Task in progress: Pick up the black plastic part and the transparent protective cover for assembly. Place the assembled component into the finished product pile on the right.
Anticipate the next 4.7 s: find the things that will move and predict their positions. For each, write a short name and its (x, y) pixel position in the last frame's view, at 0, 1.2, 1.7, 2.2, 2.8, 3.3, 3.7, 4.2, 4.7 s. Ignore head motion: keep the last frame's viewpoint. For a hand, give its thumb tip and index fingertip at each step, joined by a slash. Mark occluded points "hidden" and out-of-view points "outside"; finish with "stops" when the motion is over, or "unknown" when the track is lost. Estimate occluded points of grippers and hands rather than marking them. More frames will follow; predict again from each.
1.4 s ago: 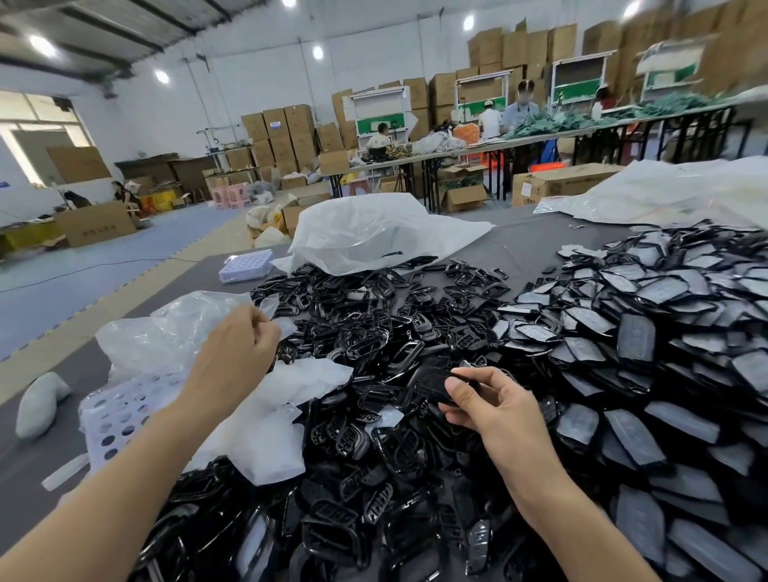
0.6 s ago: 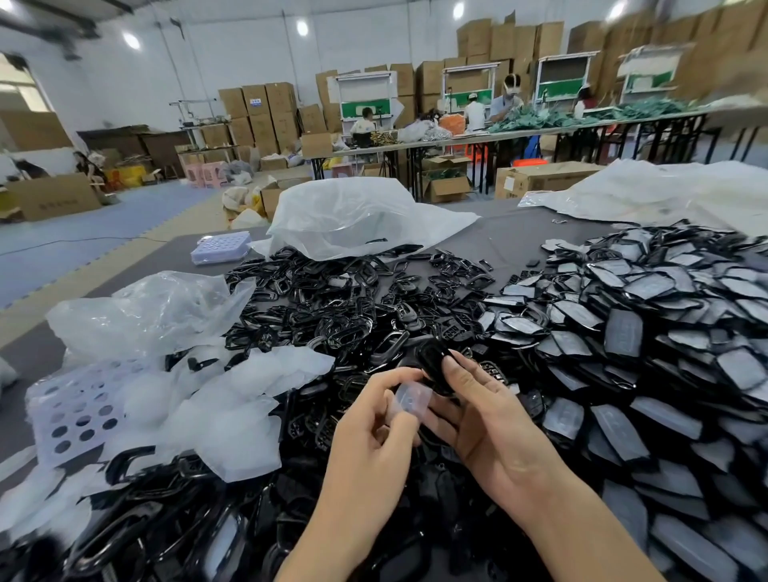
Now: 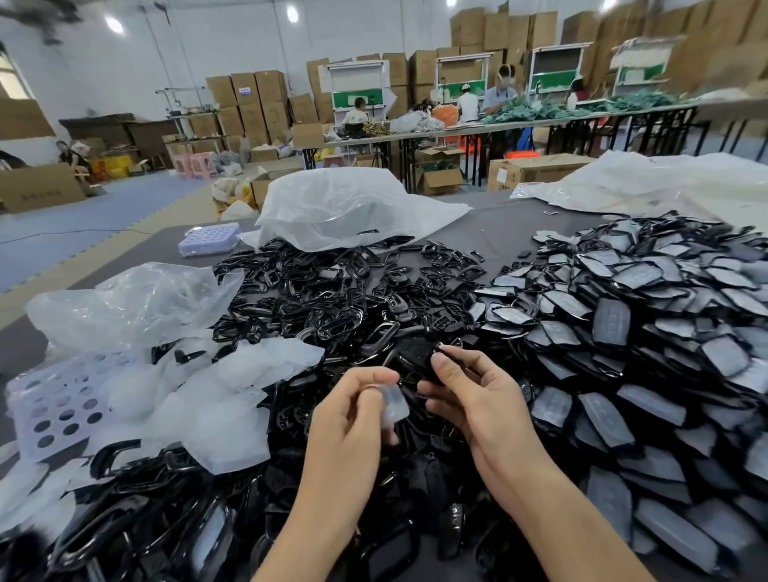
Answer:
black plastic key fob shell: (416, 359) (398, 381) (400, 383) (415, 401) (437, 380) (405, 395) hidden hidden hidden
translucent protective cover: (389, 404) (394, 383) (399, 384) (414, 404) (436, 381) (403, 395) hidden hidden hidden
black plastic key fob shell: hidden hidden hidden hidden hidden hidden hidden (347, 318) (407, 346)
left hand: (369, 393)/(399, 378) (381, 380)/(376, 371) (383, 389)/(387, 376) (390, 392)/(409, 370) (417, 423)/(446, 398) (375, 382)/(386, 384) (371, 395)/(379, 381) (342, 330)/(337, 305) (381, 346)/(393, 336)
right hand: (431, 359)/(431, 350) (402, 377)/(399, 365) (405, 375)/(398, 367) (400, 383)/(409, 391) (425, 365)/(447, 379) (405, 400)/(398, 381) (565, 267)/(622, 243) (415, 384)/(399, 363) (426, 343)/(412, 338)

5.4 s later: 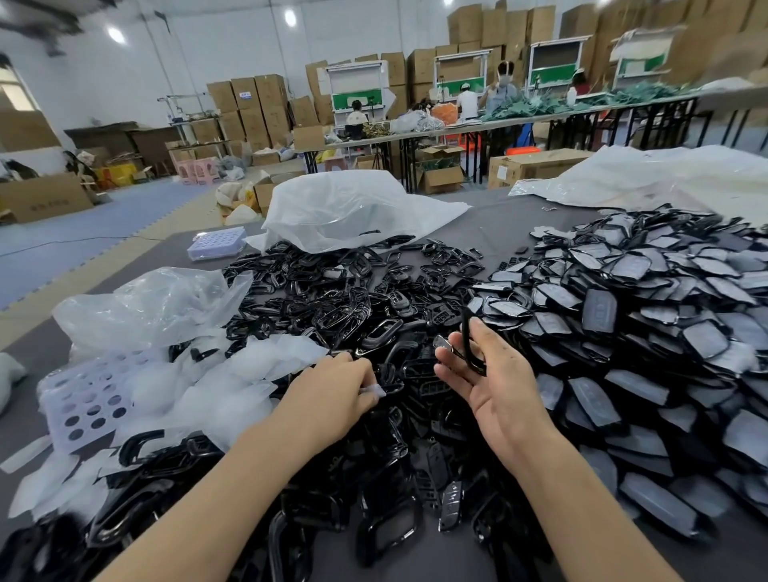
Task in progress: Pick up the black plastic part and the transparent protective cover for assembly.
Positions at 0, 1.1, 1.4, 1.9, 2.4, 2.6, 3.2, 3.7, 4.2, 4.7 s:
black plastic key fob shell: (470, 342) (429, 352) (416, 355) (419, 357) (399, 354) (393, 361) (403, 359) (409, 353) stops
black button insert: hidden (396, 360) (398, 361) (408, 367) (399, 355) (395, 363) (403, 359) (409, 353) stops
left hand: (382, 384)/(370, 384) (387, 349)/(394, 339) (388, 357)/(392, 350) (405, 379)/(417, 359) (388, 356)/(386, 351) (385, 357)/(379, 339) (399, 376)/(406, 358) (398, 395)/(417, 375) (413, 390)/(418, 368) (409, 396)/(409, 382)
right hand: (468, 320)/(455, 330) (451, 342)/(442, 328) (439, 345)/(431, 329) (435, 345)/(430, 331) (418, 353)/(408, 339) (412, 356)/(401, 341) (415, 355)/(409, 345) (422, 349)/(416, 340) (424, 348)/(420, 339) (418, 355)/(413, 347)

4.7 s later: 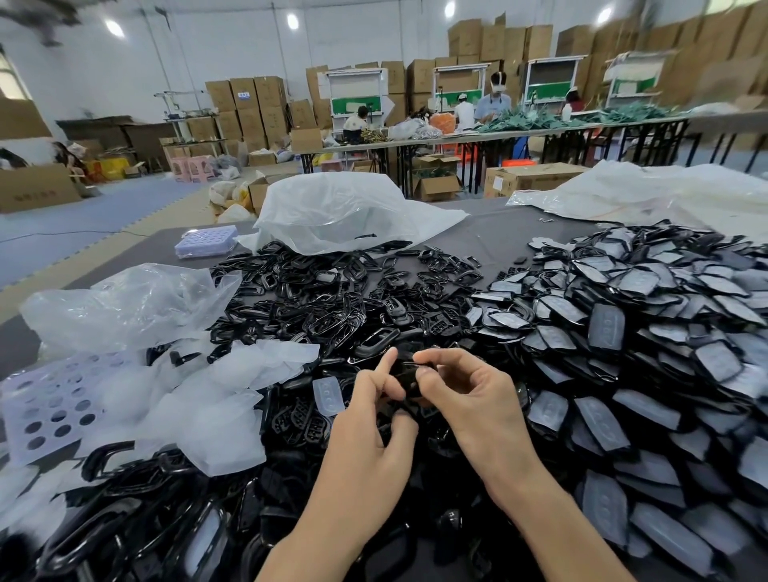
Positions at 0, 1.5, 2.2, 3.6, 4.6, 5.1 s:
black plastic key fob shell: (407, 372) (417, 376) (419, 378) (392, 378) (425, 352) (434, 350)
black button insert: (407, 372) hidden hidden (392, 378) (423, 351) (432, 348)
translucent protective cover: hidden hidden hidden hidden (333, 342) (394, 387)
left hand: (405, 412)/(405, 397) (402, 393)/(413, 376) (405, 388)/(427, 375) (384, 381)/(386, 361) (312, 319)/(325, 312) (383, 383)/(401, 364)
right hand: (415, 368)/(411, 360) (418, 367)/(417, 355) (419, 365)/(418, 357) (409, 374)/(402, 354) (432, 354)/(432, 348) (439, 351)/(440, 346)

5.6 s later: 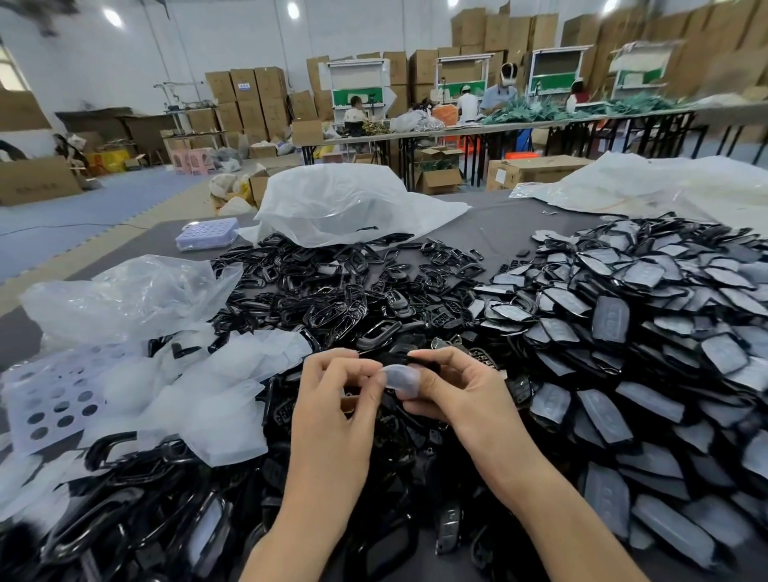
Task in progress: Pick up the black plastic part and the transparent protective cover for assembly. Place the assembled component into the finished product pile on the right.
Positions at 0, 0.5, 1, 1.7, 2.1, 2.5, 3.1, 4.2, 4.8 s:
black plastic key fob shell: (401, 364) (399, 372) (405, 375) (418, 393) (443, 376) (440, 374) (440, 373) hidden hidden
translucent protective cover: (400, 379) (393, 373) (400, 376) (419, 398) (443, 377) (440, 376) (439, 374) hidden hidden
left hand: (381, 374)/(386, 371) (377, 375)/(375, 362) (383, 381)/(401, 380) (399, 386)/(418, 353) (445, 437)/(477, 402) (432, 429)/(462, 391) (405, 393)/(425, 385) (392, 436)/(394, 402) (376, 317)/(370, 318)
right hand: (408, 369)/(406, 358) (399, 372)/(395, 356) (411, 366)/(400, 362) (400, 376)/(416, 382) (431, 357)/(460, 373) (430, 357)/(455, 371) (427, 352)/(451, 367) (486, 317)/(499, 276) (444, 359)/(433, 331)

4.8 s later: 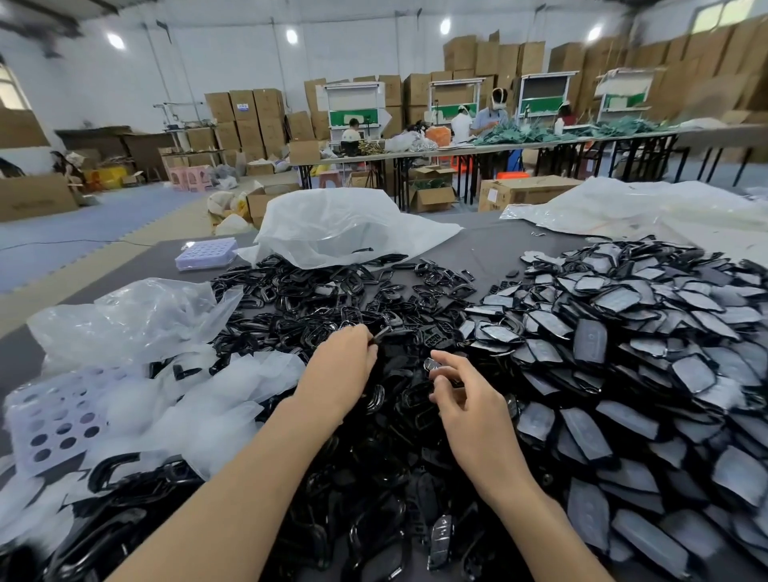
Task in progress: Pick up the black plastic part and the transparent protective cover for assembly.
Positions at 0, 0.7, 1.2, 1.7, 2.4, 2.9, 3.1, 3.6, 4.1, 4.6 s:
black plastic key fob shell: (379, 336) (442, 362) (433, 374) (424, 372) (404, 384) (386, 396) (404, 396) (407, 389) (411, 385) (422, 366)
black button insert: hidden hidden hidden (371, 378) (394, 387) (388, 396) (404, 396) (403, 389) (406, 385) (420, 364)
translucent protective cover: hidden hidden hidden hidden hidden hidden hidden (283, 372) (276, 369) (400, 390)
left hand: (372, 338)/(366, 339) (351, 387)/(356, 375) (353, 427)/(359, 403) (360, 380)/(375, 368) (386, 390)/(391, 383) (382, 391)/(382, 379) (383, 396)/(394, 394) (275, 355)/(270, 360) (266, 356)/(280, 335) (394, 390)/(403, 391)
right hand: (437, 378)/(426, 352) (455, 357)/(437, 367) (451, 363)/(435, 367) (440, 366)/(427, 361) (417, 378)/(405, 364) (402, 390)/(389, 378) (397, 401)/(397, 390) (410, 388)/(410, 379) (415, 381)/(416, 373) (428, 367)/(428, 359)

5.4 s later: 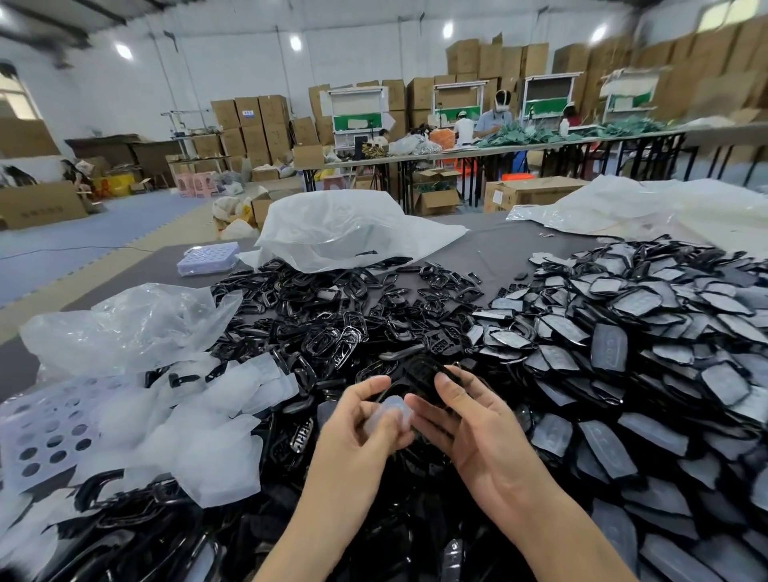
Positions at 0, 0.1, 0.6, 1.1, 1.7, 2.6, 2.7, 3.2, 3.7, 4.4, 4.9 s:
black plastic key fob shell: (426, 377) (428, 375) (433, 379) (423, 382) (400, 395) (421, 401) (421, 400) (411, 406) (420, 402) (430, 392) (429, 393)
translucent protective cover: (390, 416) (398, 424) (387, 408) (409, 412) (395, 402) (418, 401) (418, 400) (410, 407) (418, 402) (430, 391) (429, 392)
left hand: (401, 410)/(395, 385) (412, 412)/(422, 405) (381, 411)/(400, 380) (394, 409)/(408, 396) (385, 400)/(379, 385) (388, 409)/(405, 385) (387, 410)/(409, 383) (398, 412)/(406, 395) (379, 408)/(410, 384) (387, 407)/(408, 376) (396, 420)/(417, 386)
right hand: (436, 381)/(429, 372) (433, 380)/(430, 371) (440, 380)/(442, 371) (431, 385)/(431, 375) (413, 395)/(405, 383) (403, 400)/(410, 386) (402, 396)/(408, 381) (409, 397)/(396, 390) (405, 400)/(408, 382) (421, 385)/(425, 379) (417, 392)/(428, 384)

